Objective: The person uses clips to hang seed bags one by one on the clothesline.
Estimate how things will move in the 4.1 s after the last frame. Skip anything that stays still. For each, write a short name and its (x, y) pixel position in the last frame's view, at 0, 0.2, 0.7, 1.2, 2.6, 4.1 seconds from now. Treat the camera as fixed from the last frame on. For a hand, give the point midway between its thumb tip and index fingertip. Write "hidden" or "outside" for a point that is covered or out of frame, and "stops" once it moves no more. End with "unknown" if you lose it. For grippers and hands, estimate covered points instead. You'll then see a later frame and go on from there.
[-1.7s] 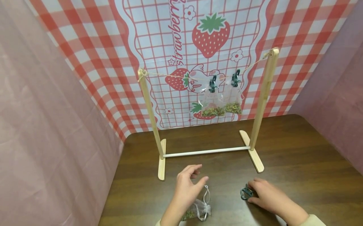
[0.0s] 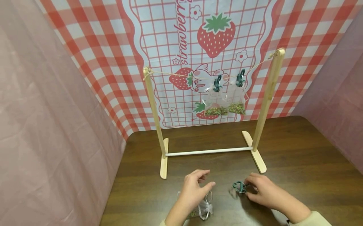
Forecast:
dark green plastic clip: (240, 187) (232, 184) (221, 184) (219, 181) (219, 185) (225, 184)
left hand: (215, 176) (221, 179) (226, 181) (223, 180) (222, 184) (202, 195)
right hand: (247, 189) (240, 187) (229, 185) (226, 182) (227, 184) (233, 184)

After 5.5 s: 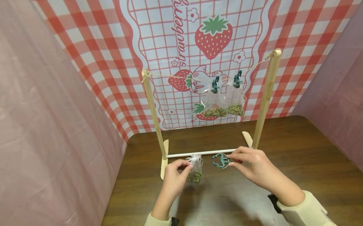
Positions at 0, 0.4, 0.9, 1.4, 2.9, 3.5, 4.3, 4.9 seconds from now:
dark green plastic clip: (221, 161) (216, 146) (213, 116) (202, 92) (193, 79) (194, 84) (193, 87) (197, 88)
white mesh seed bag: (195, 169) (193, 159) (190, 138) (187, 123) (189, 104) (191, 107) (193, 109) (197, 108)
left hand: (195, 165) (193, 154) (190, 131) (187, 115) (190, 94) (191, 96) (190, 102) (182, 112)
right hand: (230, 162) (226, 146) (222, 117) (212, 92) (203, 78) (200, 83) (198, 84) (228, 91)

